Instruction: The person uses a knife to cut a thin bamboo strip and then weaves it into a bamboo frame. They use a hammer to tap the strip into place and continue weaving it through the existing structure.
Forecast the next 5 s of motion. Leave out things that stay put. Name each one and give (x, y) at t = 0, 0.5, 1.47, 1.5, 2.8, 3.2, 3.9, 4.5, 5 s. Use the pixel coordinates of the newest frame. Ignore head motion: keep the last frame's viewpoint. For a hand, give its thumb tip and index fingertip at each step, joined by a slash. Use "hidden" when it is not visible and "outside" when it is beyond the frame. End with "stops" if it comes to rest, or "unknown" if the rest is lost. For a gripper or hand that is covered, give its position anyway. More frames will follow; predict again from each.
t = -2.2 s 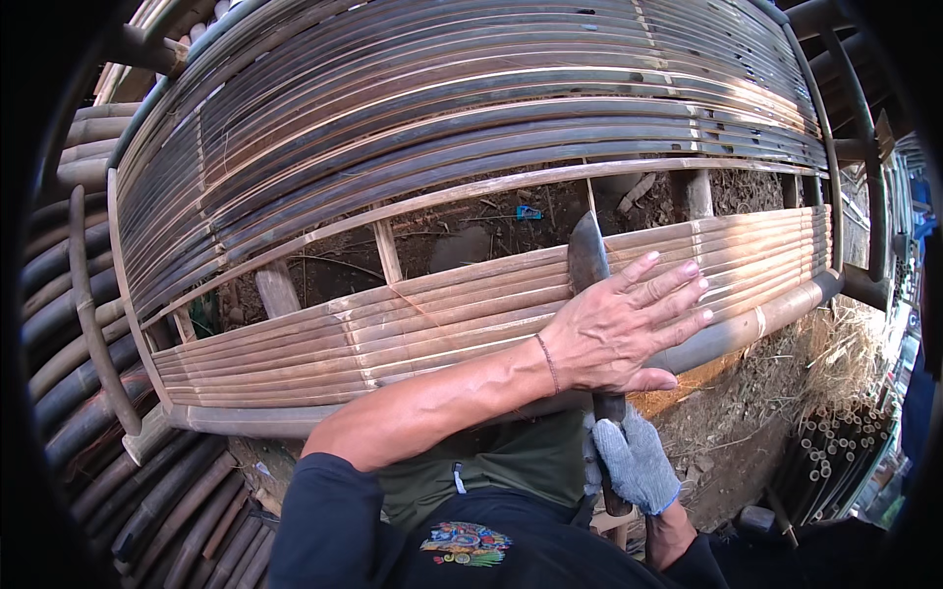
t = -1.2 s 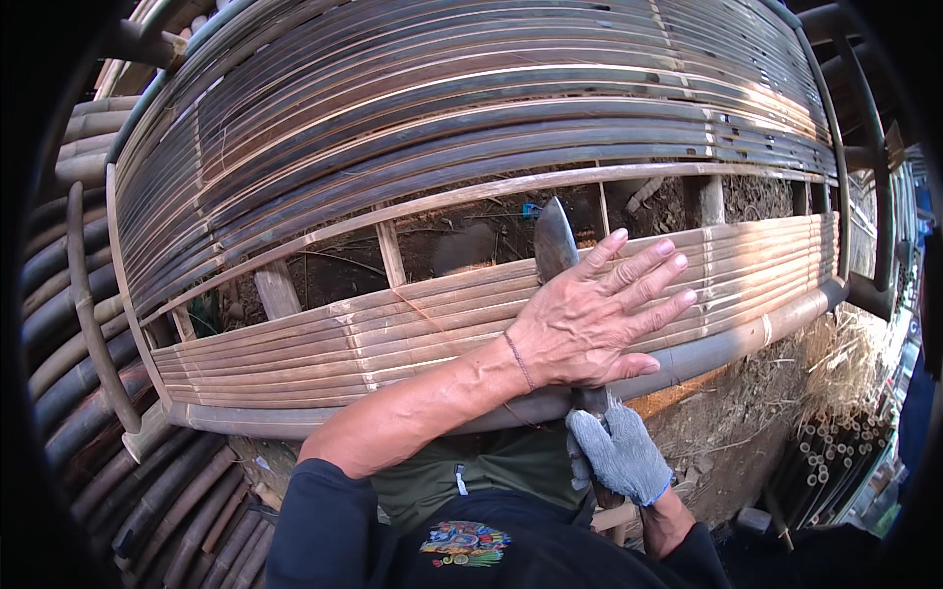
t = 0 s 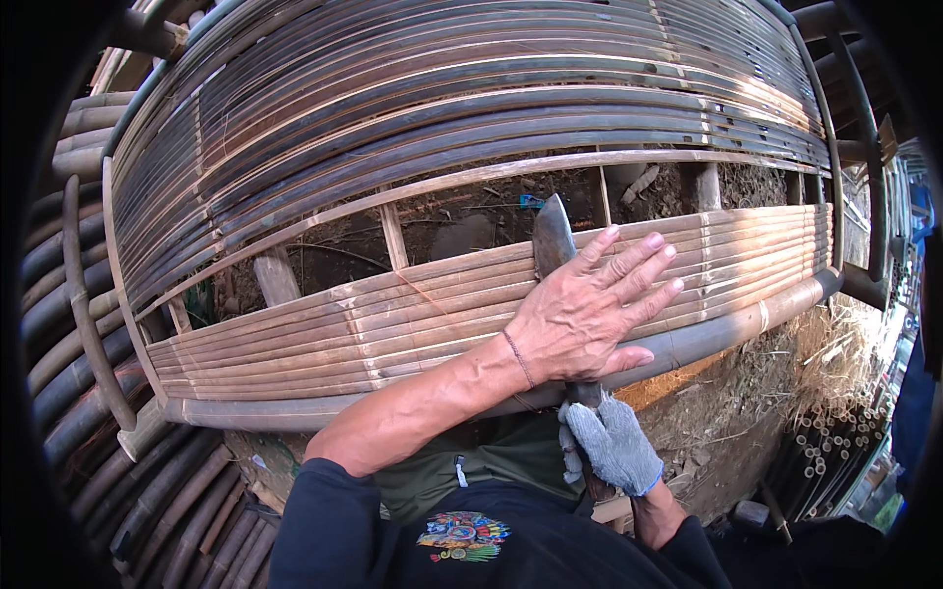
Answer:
large knife with wooden handle: (572, 327) (551, 332) (629, 310) (596, 287) (294, 374) stops
small white glue bottle: hidden hidden (199, 566) (199, 566) (250, 530) (603, 538) (619, 342) (628, 346) (606, 353)
left hand: (651, 358)/(677, 283) (631, 352)/(652, 274) (349, 452)/(347, 454) (326, 441)/(326, 445) (272, 500)/(250, 489) (572, 466)/(605, 431) (601, 393)/(588, 295) (614, 390)/(600, 296) (601, 388)/(586, 296)
right hand: (568, 411)/(571, 436) (552, 415)/(563, 427) (600, 358)/(625, 330) (585, 342)/(622, 307) (305, 518)/(288, 464) (619, 403)/(628, 385) (610, 322)/(627, 304) (626, 319)/(639, 305) (617, 319)/(629, 304)

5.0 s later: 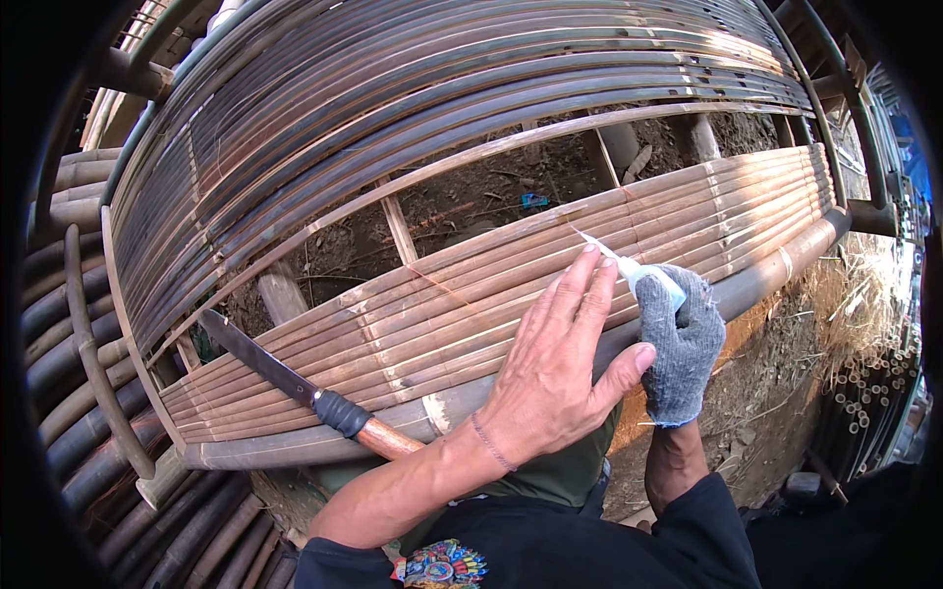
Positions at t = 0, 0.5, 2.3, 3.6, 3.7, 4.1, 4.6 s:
large knife with wooden handle: (305, 393) (305, 393) (425, 295) (614, 307) (612, 305) (596, 307) (629, 301)
small white glue bottle: (648, 281) (614, 286) (267, 454) hidden hidden hidden hidden
left hand: (643, 357)/(607, 261) (620, 363)/(581, 270) (268, 454)/(269, 457) (628, 315)/(571, 256) (621, 313)/(575, 250) (608, 317)/(557, 258) (631, 319)/(584, 262)
right hand: (644, 283)/(652, 266) (623, 285)/(631, 266) (481, 402)/(501, 365) (625, 371)/(617, 369) (618, 368)/(609, 376) (608, 374)/(607, 371) (632, 378)/(628, 370)

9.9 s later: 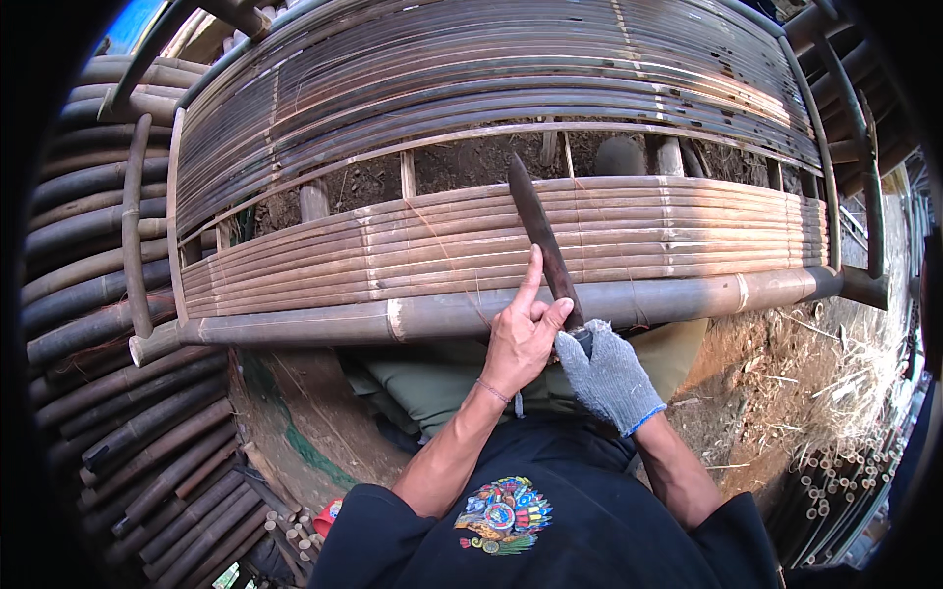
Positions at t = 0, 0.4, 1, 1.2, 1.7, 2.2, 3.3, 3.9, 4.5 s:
large knife with wooden handle: (560, 284) (579, 285) (571, 280) (574, 283) (569, 279) (573, 284) (571, 271) (563, 275) (549, 277)
left hand: (568, 303)/(530, 249) (585, 305)/(549, 247) (581, 305)/(543, 249) (582, 303)/(543, 246) (578, 301)/(541, 246) (580, 303)/(544, 247) (580, 298)/(545, 241) (574, 301)/(538, 245) (560, 301)/(521, 245)
right hand: (561, 343)/(573, 351) (581, 342)/(586, 349) (574, 340)/(582, 348) (574, 339)/(582, 349) (571, 338)/(579, 344) (573, 341)/(578, 346) (570, 337)/(575, 339) (568, 336)/(578, 345) (553, 337)/(565, 345)

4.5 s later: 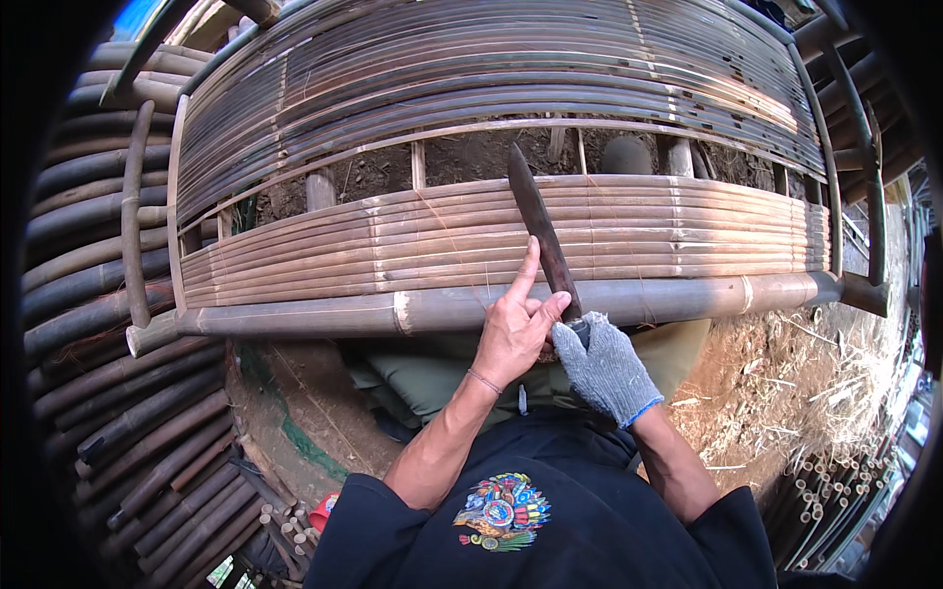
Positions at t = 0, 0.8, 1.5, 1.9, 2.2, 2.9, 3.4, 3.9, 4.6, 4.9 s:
large knife with wooden handle: (558, 275) (571, 274) (591, 273) (588, 274) (579, 272) (584, 257) (593, 276) (596, 285) (594, 268) (600, 267)
left hand: (569, 299)/(531, 242) (580, 299)/(540, 242) (599, 301)/(563, 242) (592, 302)/(556, 243) (590, 299)/(553, 239) (590, 276)/(548, 221) (600, 301)/(563, 241) (601, 311)/(565, 250) (599, 293)/(565, 235) (606, 298)/(569, 241)
right hand: (561, 335)/(571, 344) (572, 331)/(576, 343) (587, 336)/(594, 343) (587, 334)/(589, 338) (581, 333)/(592, 339) (586, 308)/(591, 327) (595, 332)/(595, 342) (593, 343)/(599, 354) (592, 331)/(595, 334) (597, 320)/(607, 333)

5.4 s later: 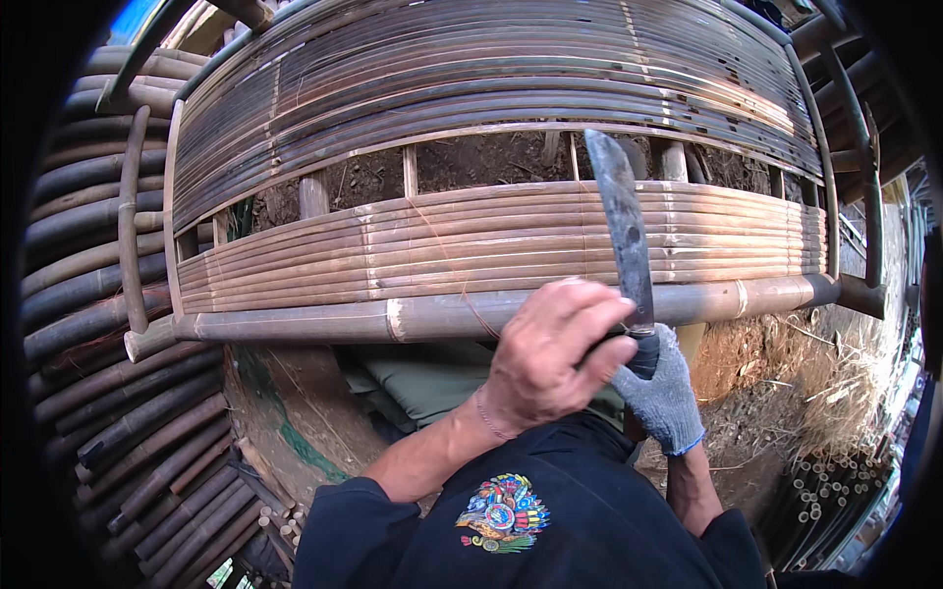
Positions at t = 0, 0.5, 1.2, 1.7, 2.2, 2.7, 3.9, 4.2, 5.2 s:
large knife with wooden handle: (637, 292) (587, 314) (586, 313) (587, 309) (586, 298) (581, 308) (699, 392) (671, 386) (671, 386)
long thin pale bamboo strip: (486, 128) (486, 128) (486, 128) (486, 128) (486, 128) (486, 128) (486, 128) (486, 128) (539, 183)
left hand: (632, 341)/(625, 300) (658, 282)/(612, 286) (653, 284)/(609, 284) (653, 281)/(607, 280) (656, 273)/(609, 271) (650, 284)/(604, 283) (747, 266)/(755, 232) (751, 211)/(736, 160) (711, 168)/(687, 175)
right hand: (608, 369)/(629, 330) (594, 381)/(590, 362) (594, 362)/(595, 353) (593, 356)/(594, 349) (590, 346)/(590, 344) (583, 357)/(584, 354) (682, 408)/(702, 409) (766, 328)/(794, 334) (787, 166)/(786, 164)

